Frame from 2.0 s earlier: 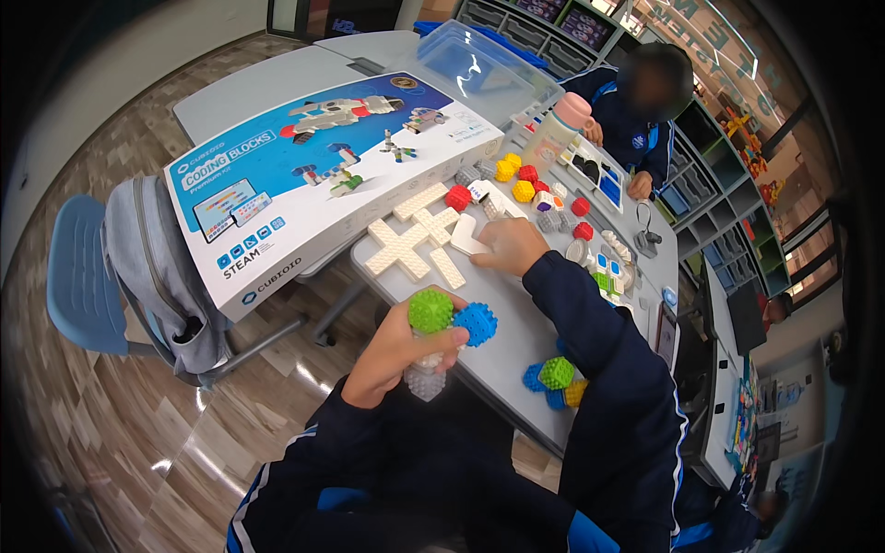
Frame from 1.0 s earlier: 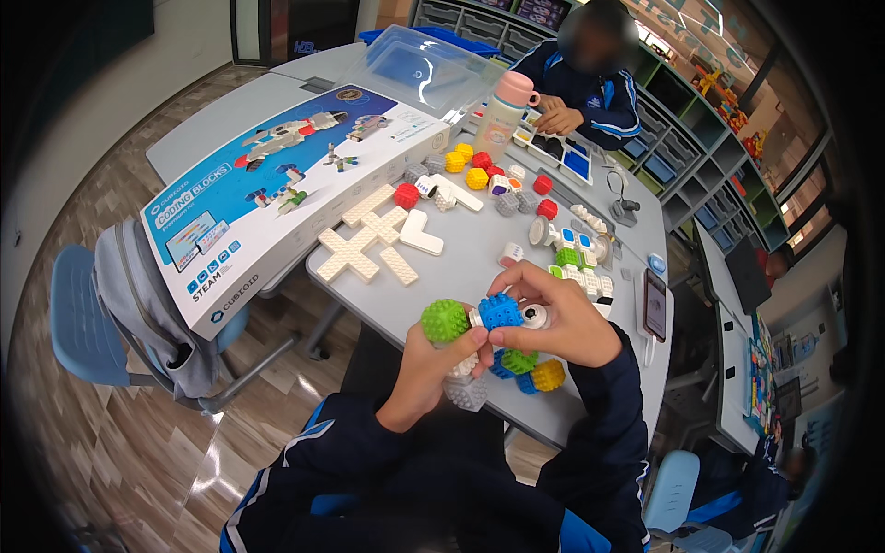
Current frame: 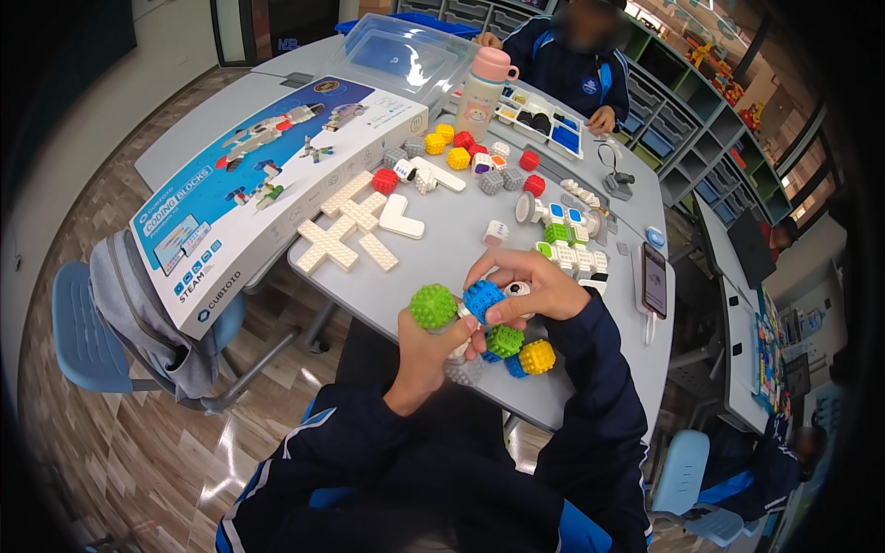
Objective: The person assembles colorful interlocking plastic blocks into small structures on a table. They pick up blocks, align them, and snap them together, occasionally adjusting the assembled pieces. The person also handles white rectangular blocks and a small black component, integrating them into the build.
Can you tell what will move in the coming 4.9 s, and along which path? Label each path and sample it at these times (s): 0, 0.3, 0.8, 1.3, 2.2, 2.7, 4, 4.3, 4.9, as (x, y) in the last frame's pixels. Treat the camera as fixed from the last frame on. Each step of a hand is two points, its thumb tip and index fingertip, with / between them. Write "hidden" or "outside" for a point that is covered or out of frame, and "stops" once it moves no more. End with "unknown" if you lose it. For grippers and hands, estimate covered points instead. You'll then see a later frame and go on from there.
green studded cube: (433, 307) (415, 319) (472, 280) (519, 240) (574, 148) (381, 252) (412, 288) (434, 292) (424, 374)
blue studded cube: (484, 300) (526, 280) (590, 277) (651, 270) (679, 272) (545, 233) (445, 199) stops
white studded cube: (459, 347) (450, 354) hidden hidden hidden (413, 290) (432, 322) (458, 345) (459, 355)
gray studded cube: (463, 369) (469, 380) hidden hidden hidden (430, 318) (440, 352) (470, 377) (475, 436)
white motor cube: (516, 292) (558, 273) (617, 276) (646, 280) (696, 286) (575, 238) (525, 213) (492, 300) (513, 390)
small white round connector: hidden (455, 326) hidden hidden hidden hidden hidden hidden (486, 384)
left hand: (476, 318)/(466, 305) (452, 328)/(456, 318) (475, 296)/(458, 274) (511, 259)/(511, 225) (582, 175)/(568, 158) (414, 243)/(417, 243) (442, 282)/(447, 279) (468, 301)/(484, 272) (463, 403)/(485, 357)
right hand: (488, 319)/(475, 288) (541, 293)/(513, 255) (583, 293)/(581, 262) (641, 278)/(632, 256) (661, 290)/(660, 251) (541, 251)/(543, 222) (531, 229)/(518, 189) (503, 331)/(488, 286) (478, 402)/(507, 378)

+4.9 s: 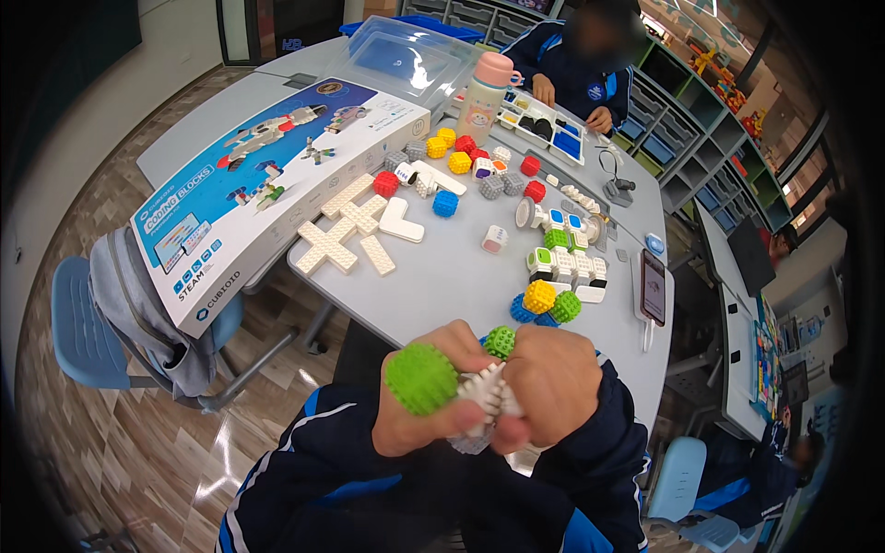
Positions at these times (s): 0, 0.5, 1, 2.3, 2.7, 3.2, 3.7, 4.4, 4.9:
green studded cube: (420, 377) (422, 321) (432, 340) (426, 299) (428, 283) (426, 278) (426, 278) (453, 344) (446, 344)
white studded cube: (456, 359) (456, 368) hidden (443, 341) (443, 325) (435, 315) (437, 315) (445, 387) (448, 383)
gray studded cube: (470, 440) (461, 398) (461, 400) (458, 381) (456, 362) (445, 351) (445, 352) (445, 372) (444, 397)
white motor cube: (509, 395) (539, 295) (511, 332) (458, 277) stops
small white round connector: (483, 388) (476, 331) (485, 336) hidden hidden hidden hidden (544, 309) (539, 287)
left hand: (459, 407)/(481, 361) (471, 342)/(472, 312) (491, 360)/(478, 327) (455, 301)/(467, 295) (444, 277)/(469, 285) (440, 275)/(457, 281) (433, 268)/(460, 279) (449, 363)/(473, 317) (440, 367)/(461, 322)
right hand: (474, 406)/(503, 383) (526, 300)/(510, 301) (497, 338)/(504, 333) (475, 268)/(478, 258) (536, 233)/(533, 233) (607, 211)/(615, 218) (597, 200)/(606, 213) (548, 297)/(500, 311) (539, 316)/(513, 297)

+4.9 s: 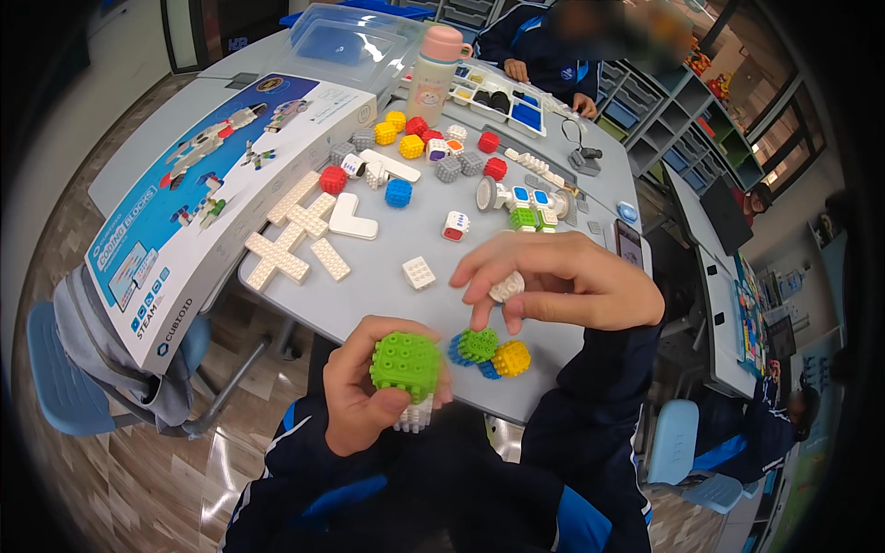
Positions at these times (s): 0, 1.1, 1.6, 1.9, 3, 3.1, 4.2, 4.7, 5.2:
green studded cube: (405, 365) (423, 345) (425, 327) (426, 300) (532, 290) (529, 269) (519, 367) hidden hidden
white studded cube: (413, 408) (429, 386) (429, 373) (432, 347) (432, 400) (422, 382) (451, 382) (432, 362) (445, 321)
gray studded cube: (411, 424) (426, 404) (425, 395) (431, 387) (419, 426) (413, 417) (425, 399) (412, 405) (427, 371)
gray connector plate: hidden hidden hidden hidden (431, 362) (419, 349) (485, 373) (505, 298) hidden
left hand: (398, 402)/(423, 331) (424, 363)/(434, 321) (425, 331)/(442, 310) (412, 293)/(455, 288) (450, 373)/(467, 372) (435, 355)/(458, 360) (474, 415)/(470, 342) (438, 385)/(457, 351) (433, 313)/(471, 314)
right hand: (509, 321)/(477, 301) (575, 190)/(578, 184) (577, 176)/(579, 172) (553, 200)/(528, 185) (537, 249)/(503, 307) (544, 226)/(507, 272) (462, 405)/(480, 351) (501, 286)/(496, 292) (581, 221)/(598, 237)

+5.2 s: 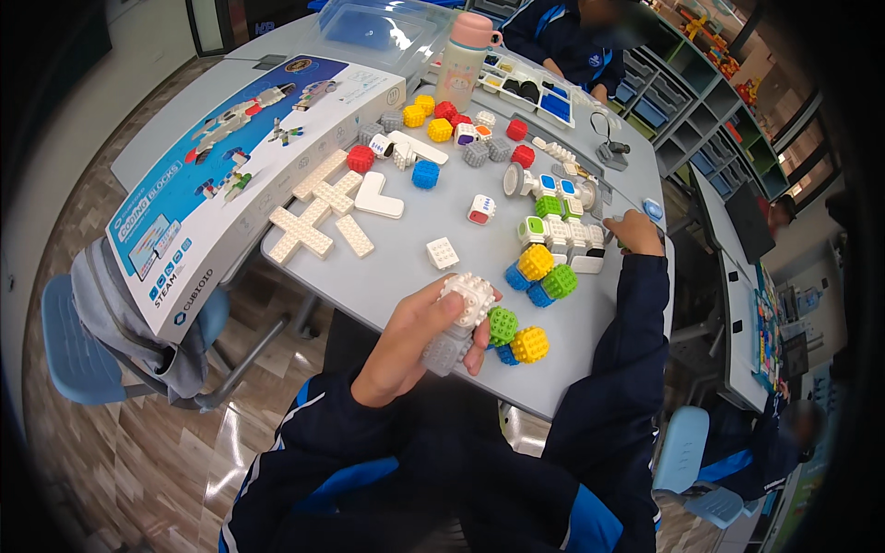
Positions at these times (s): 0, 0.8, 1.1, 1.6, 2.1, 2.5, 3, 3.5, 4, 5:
green studded cube: hidden (541, 298) (519, 220) (478, 169) (530, 299) (539, 302) (605, 259) (629, 242) (626, 225) (541, 324)
white studded cube: (467, 300) (501, 325) (484, 212) (452, 175) stops
gray studded cube: (445, 350) (466, 364) (459, 340) (454, 322) (458, 327) (487, 334) (471, 332) (474, 331) (472, 330) (451, 335)
gray connector plate: hidden hidden hidden (460, 305) (488, 304) (467, 340) hidden hidden hidden hidden
gray connector plate: hidden hidden hidden hidden hidden hidden (443, 318) (446, 317) (446, 316) (495, 341)
left hand: (455, 291)/(494, 296) (499, 358)/(497, 303) (478, 316)/(491, 292) (477, 332)/(473, 272) (492, 355)/(479, 289) (482, 378)/(484, 310) (462, 342)/(481, 301) (467, 342)/(483, 300) (466, 341)/(482, 298) (494, 368)/(464, 290)
right hand: (606, 215)/(622, 232) (507, 347)/(497, 300) (477, 208)/(484, 209) (452, 184)/(459, 159) (473, 333)/(491, 285) (498, 345)/(502, 308) (602, 212)/(622, 223) (611, 227)/(615, 240) (611, 205)/(611, 213) (484, 391)/(507, 314)

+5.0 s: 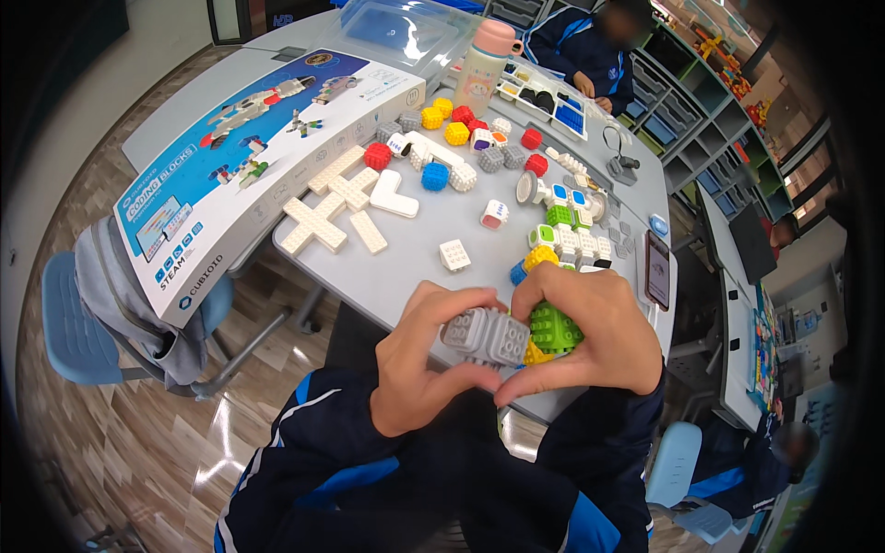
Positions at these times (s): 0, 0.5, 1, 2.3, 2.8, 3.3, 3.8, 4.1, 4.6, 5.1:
green studded cube: (555, 326) (489, 363) (556, 343) (552, 383) (591, 445) (558, 393) (526, 278) (519, 321) (501, 375) (489, 359)
gray studded cube: (466, 333) (418, 353) (428, 340) (475, 362) (486, 418) (483, 392) (469, 278) (457, 280) (432, 301) (427, 304)
gray connector plate: (509, 341) (457, 356) (546, 308) hidden hidden hidden hidden hidden hidden hidden
left hand: (506, 368)/(482, 289) (427, 364)/(431, 317) (393, 304)/(445, 318) (493, 365)/(512, 362) (481, 448)/(488, 449) (461, 419)/(468, 409) (466, 306)/(465, 265) (463, 316)/(434, 251) (451, 343)/(401, 287) (424, 332)/(400, 284)
right hand: (496, 389)/(522, 315) (450, 385)/(459, 339) (581, 278)/(525, 316) (499, 394)/(529, 352) (518, 437)/(529, 421) (514, 408)/(515, 385) (489, 300)/(496, 263) (484, 314)/(482, 273) (470, 353)/(469, 325) (473, 364)/(480, 338)

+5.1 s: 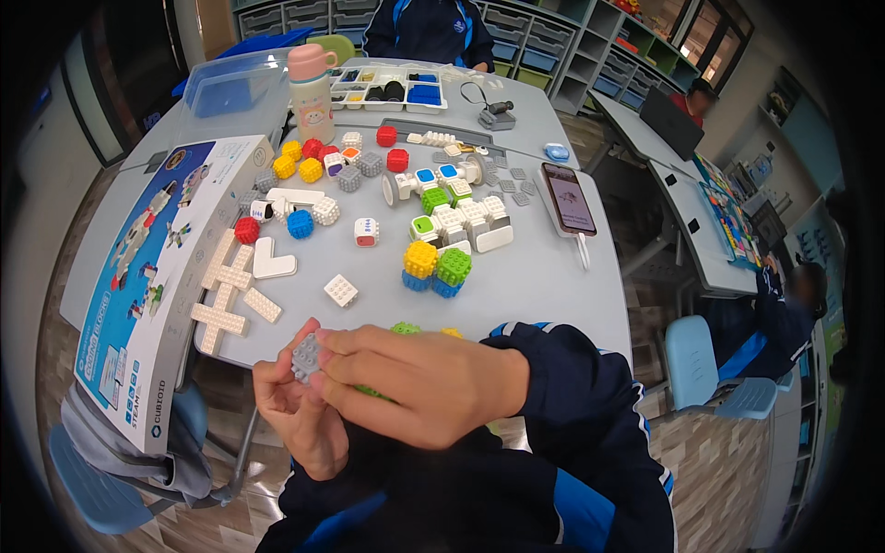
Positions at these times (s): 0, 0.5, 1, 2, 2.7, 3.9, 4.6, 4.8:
green studded cube: (371, 393) (507, 164) (529, 167) (376, 267) (337, 179) (333, 185) stops
gray studded cube: (310, 359) (344, 320) (316, 274) (350, 278) hidden hidden hidden hidden
yellow, green and blue block assembly: (436, 268) (436, 268) (436, 268) (436, 268) (436, 268) (433, 281) (585, 288) (586, 292)
green, yellow and blue block assembly: (426, 332) (426, 332) (426, 332) (426, 332) (426, 332) (488, 346) (601, 348) (600, 350)
left hand: (315, 386)/(282, 352) (352, 337)/(334, 312) (331, 283)/(316, 259) (386, 274)/(372, 221) (344, 188)/(331, 161) (504, 365)/(496, 324) (607, 372)/(610, 335) (609, 376)/(610, 327)
right hand: (359, 402)/(340, 383) (496, 184)/(496, 172) (515, 177)/(517, 164) (368, 253)/(361, 205) (440, 199)/(413, 181) (441, 299)/(426, 264) (580, 304)/(581, 260) (590, 293)/(596, 243)

